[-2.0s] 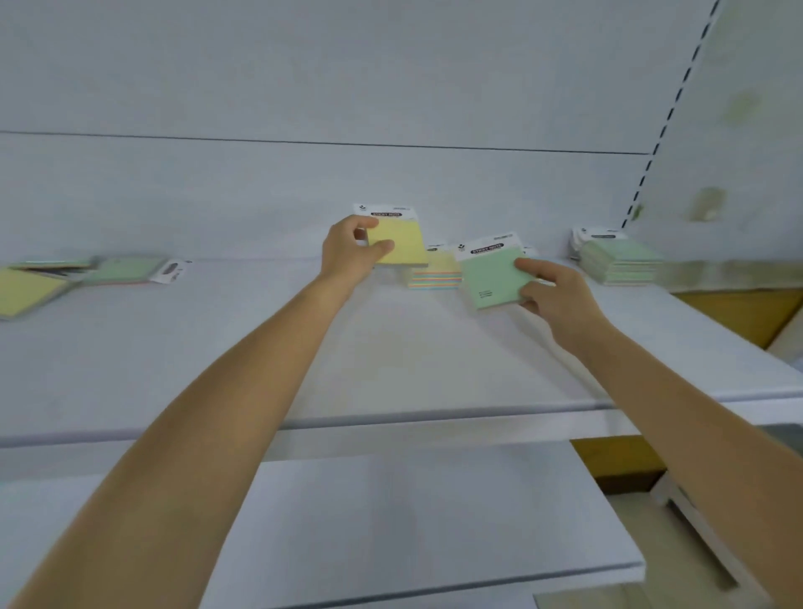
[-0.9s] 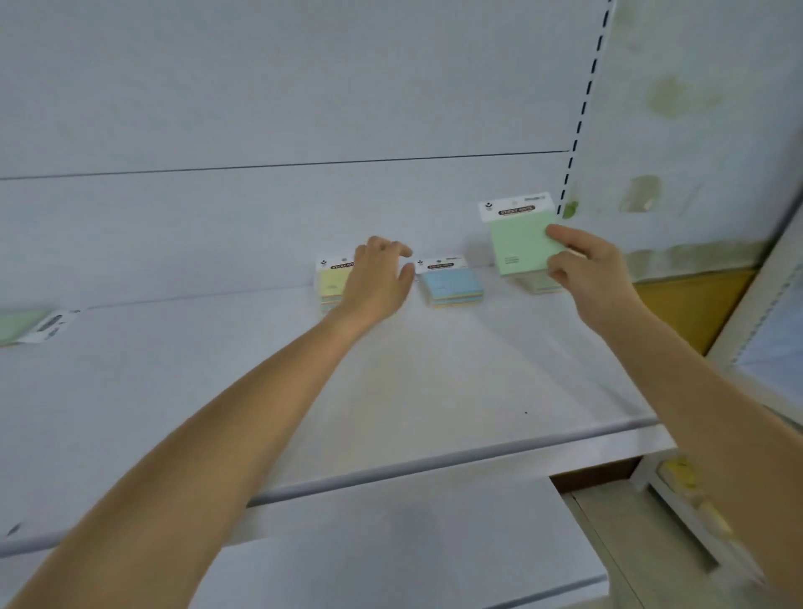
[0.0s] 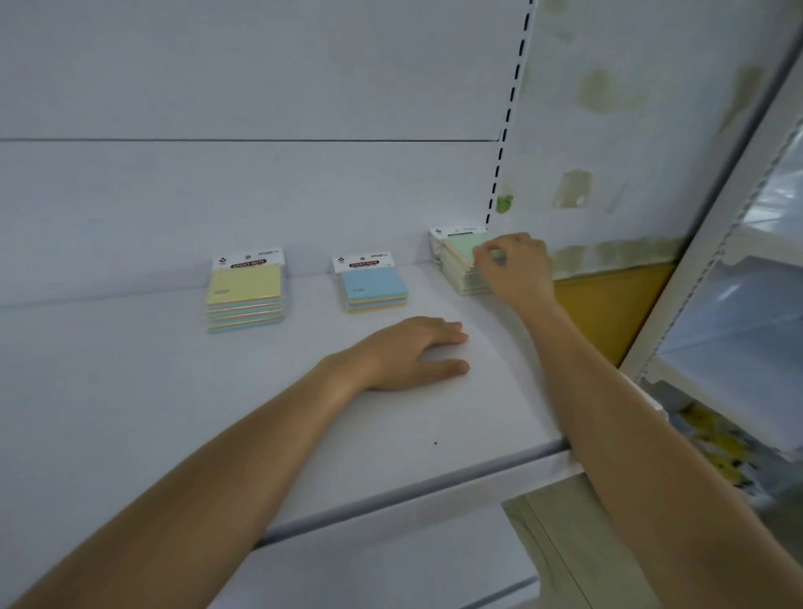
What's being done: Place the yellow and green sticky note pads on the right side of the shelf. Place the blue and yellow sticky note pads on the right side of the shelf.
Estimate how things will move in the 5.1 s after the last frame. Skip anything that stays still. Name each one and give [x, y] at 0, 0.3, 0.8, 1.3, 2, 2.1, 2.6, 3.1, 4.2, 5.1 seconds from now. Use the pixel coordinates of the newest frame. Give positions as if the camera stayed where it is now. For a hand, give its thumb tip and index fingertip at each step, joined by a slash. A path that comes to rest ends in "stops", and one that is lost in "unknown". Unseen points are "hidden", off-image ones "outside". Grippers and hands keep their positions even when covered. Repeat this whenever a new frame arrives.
blue sticky note pad: hidden hidden hidden hidden outside outside outside outside [112, 302] [148, 251]
yellow sticky note pad: outside outside outside outside outside outside outside outside [291, 266] [240, 273]
left hand: [464, 364]/[467, 331] [459, 349]/[461, 326] [279, 337]/[299, 308] outside outside outside outside outside [60, 308]/[60, 280] [83, 250]/[79, 223]
right hand: [482, 247]/[485, 246] [480, 248]/[487, 239] [291, 267]/[294, 248] outside outside outside outside outside [308, 284]/[307, 250] [297, 255]/[299, 232]

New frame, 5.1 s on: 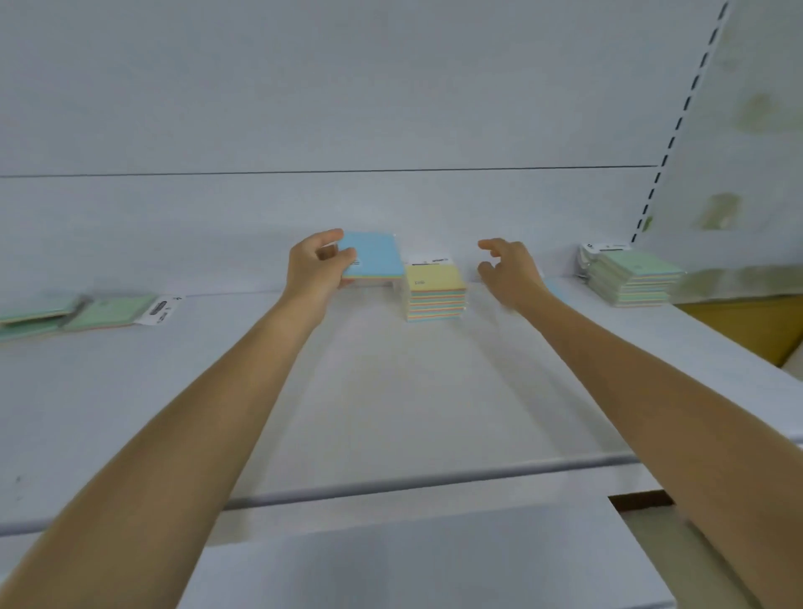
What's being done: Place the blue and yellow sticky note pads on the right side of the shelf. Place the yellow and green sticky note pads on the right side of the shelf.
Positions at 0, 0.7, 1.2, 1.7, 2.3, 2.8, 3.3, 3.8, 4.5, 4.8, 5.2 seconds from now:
blue sticky note pad: [369, 255] [540, 277] [530, 281] stops
yellow sticky note pad: outside outside outside outside outside outside outside outside [274, 272] [412, 262] [437, 265]
green sticky note pad: [115, 311] [115, 311] [115, 311] [115, 311] [115, 311] [101, 312] [122, 330] [107, 317] [396, 299] [521, 322] [535, 314]
left hand: [352, 251]/[343, 232] [547, 280]/[521, 260] [540, 291]/[531, 283] [509, 254]/[501, 231] [2, 307]/[21, 287] outside outside outside [261, 291]/[254, 255] [405, 280]/[385, 246] [434, 275]/[413, 252]
right hand: [484, 263]/[480, 244] [570, 338]/[598, 325] [570, 337]/[599, 325] [521, 328]/[526, 295] [88, 376]/[115, 346] [52, 344]/[87, 318] [121, 335]/[135, 323] [121, 322]/[118, 292] [433, 325]/[420, 282] [566, 351]/[547, 307] [579, 342]/[555, 302]

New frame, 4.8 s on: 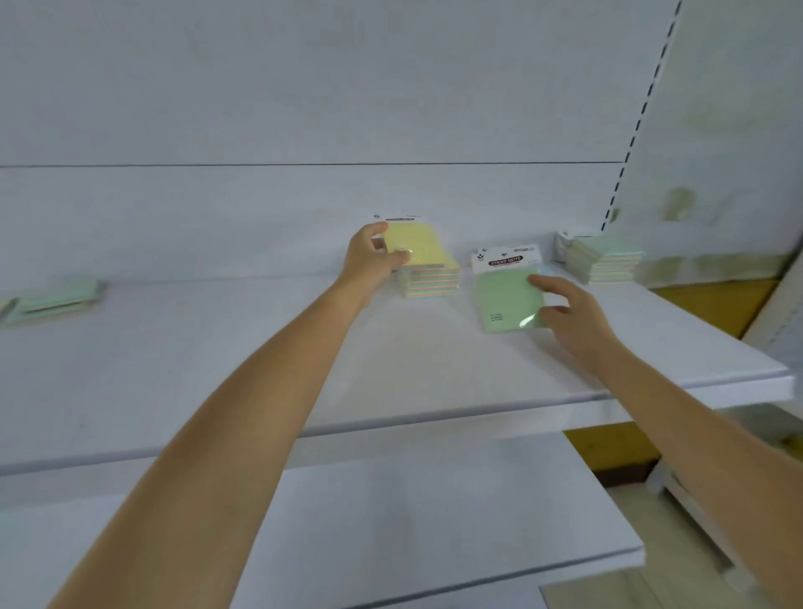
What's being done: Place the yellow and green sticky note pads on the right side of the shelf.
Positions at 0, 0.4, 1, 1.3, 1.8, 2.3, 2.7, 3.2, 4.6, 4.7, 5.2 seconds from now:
yellow sticky note pad: [413, 242] [433, 248] stops
green sticky note pad: [508, 293] [517, 288] [602, 205] [599, 223] [590, 237] [603, 238] stops
yellow sticky note pad: outside outside outside outside outside outside outside outside [24, 266] [65, 260] [322, 264]
green sticky note pad: [58, 295] [58, 295] [58, 295] [58, 295] [58, 295] [58, 295] [58, 295] [58, 295] [144, 283] [182, 283] [409, 307]
left hand: [408, 258]/[388, 229] [431, 256]/[411, 237] [533, 250]/[536, 234] [593, 305]/[581, 292] [581, 306]/[572, 292] [487, 290]/[483, 268] [192, 341]/[184, 303] outside [4, 273]/[12, 235] [45, 265]/[52, 225] [306, 273]/[301, 234]
right hand: [547, 315]/[529, 279] [556, 309]/[536, 276] [642, 216]/[628, 190] [644, 226]/[627, 211] [611, 240]/[606, 240] [486, 250]/[479, 226] [247, 298]/[241, 271] [66, 295]/[77, 282] [166, 291]/[162, 262] [202, 293]/[200, 262] [435, 329]/[433, 290]

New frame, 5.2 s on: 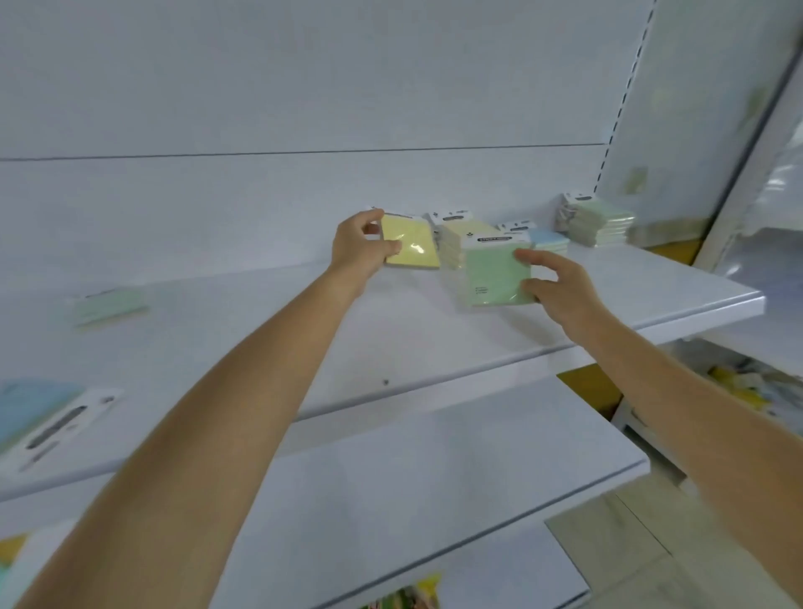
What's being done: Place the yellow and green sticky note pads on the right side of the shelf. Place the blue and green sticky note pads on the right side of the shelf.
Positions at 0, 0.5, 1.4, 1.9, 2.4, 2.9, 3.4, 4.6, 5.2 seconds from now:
yellow sticky note pad: [409, 240] [471, 213] [465, 224] stops
green sticky note pad: [497, 270] [559, 249] [599, 185] [591, 204] hidden hidden hidden hidden [598, 206]
blue sticky note pad: [38, 417] [38, 417] [38, 417] [38, 417] [38, 417] [38, 417] [45, 410] [29, 325] [315, 252]
green sticky note pad: [109, 305] [109, 305] [109, 305] [109, 305] [109, 305] [109, 305] [109, 305] [158, 295] [402, 269]
left hand: [401, 248]/[383, 215] [476, 215]/[450, 197] [601, 238]/[580, 231] [616, 270]/[593, 263] [600, 247]/[585, 238] [381, 277]/[362, 262] [98, 394]/[63, 384] outside [291, 244]/[282, 234]
right hand: [527, 285]/[515, 254] [585, 263]/[576, 237] [625, 189]/[613, 171] [619, 199]/[601, 203] [588, 187]/[579, 174] [420, 236]/[403, 213] [195, 314]/[181, 297] [200, 299]/[181, 276] [437, 288]/[426, 255]

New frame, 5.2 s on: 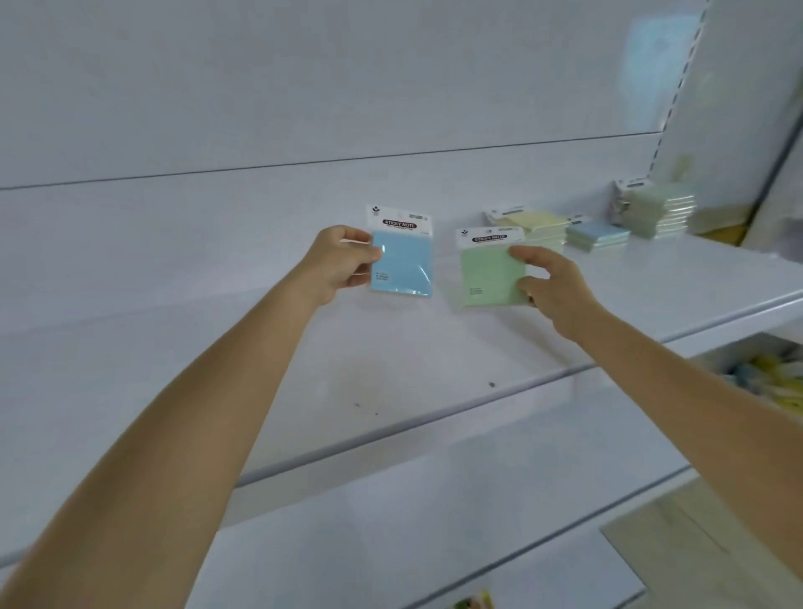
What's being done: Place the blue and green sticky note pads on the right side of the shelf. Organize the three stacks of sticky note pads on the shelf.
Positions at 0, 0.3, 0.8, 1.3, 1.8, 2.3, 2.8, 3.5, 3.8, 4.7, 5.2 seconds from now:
blue sticky note pad: [401, 256] [538, 233] [581, 179] [617, 190] [588, 227] stops
green sticky note pad: [492, 269] [629, 257] [667, 228] [695, 165] [681, 166] [654, 183] [670, 183] stops
left hand: [380, 249]/[373, 239] [508, 230]/[503, 222] [558, 177]/[556, 169] [607, 184]/[593, 175] [582, 222]/[570, 230] [622, 203]/[608, 205] [627, 190]/[615, 191] [531, 240]/[501, 228] [541, 256]/[524, 236] [547, 232]/[530, 225] [555, 250]/[530, 226]
right hand: [524, 287]/[508, 253] [665, 272]/[647, 240] [699, 239]/[685, 211] [721, 179]/[710, 154] [709, 170]/[693, 154] [687, 179]/[667, 174] [680, 174]/[659, 156] [556, 246]/[561, 212] [556, 257]/[547, 238] [560, 237]/[551, 214] [560, 253]/[550, 213]

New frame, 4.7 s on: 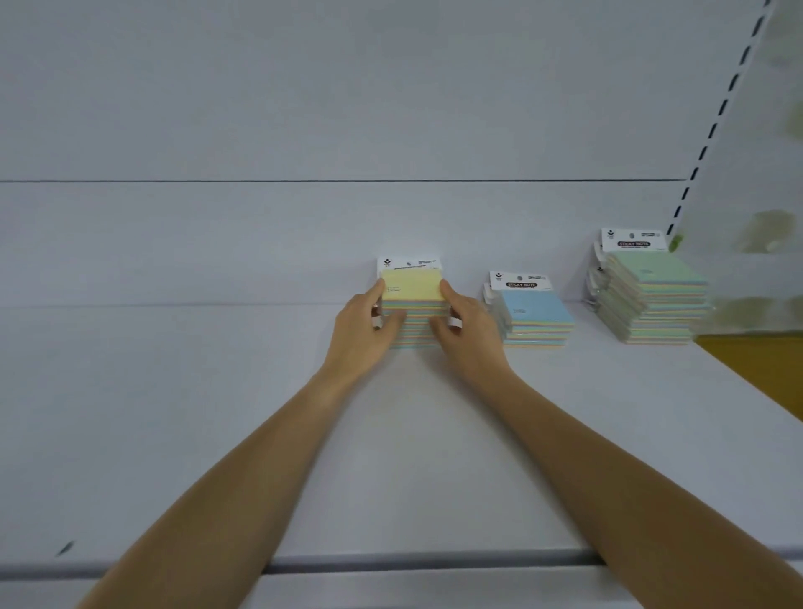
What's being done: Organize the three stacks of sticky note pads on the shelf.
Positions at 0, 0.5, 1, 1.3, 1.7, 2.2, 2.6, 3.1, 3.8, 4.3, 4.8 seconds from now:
blue sticky note pad: [532, 304] [532, 304] [532, 304] [532, 304] [532, 304] [525, 302] [519, 301] [518, 302] [511, 300] stops
left hand: [403, 307]/[397, 291] [408, 334]/[393, 293] [391, 335]/[383, 303] [384, 337]/[392, 316] [380, 338]/[392, 318] [389, 279]/[388, 240] [534, 343]/[505, 315] [508, 329]/[497, 306] [509, 327]/[505, 305] [520, 333]/[498, 309] [510, 340]/[495, 311]
right hand: [435, 316]/[440, 280] [430, 337]/[437, 278] [434, 327]/[453, 283] [441, 331]/[433, 318] [444, 337]/[438, 329] [514, 278]/[506, 245] [559, 336]/[558, 305] [571, 330]/[560, 314] [574, 331]/[557, 309] [562, 339]/[553, 307] [565, 339]/[550, 309]

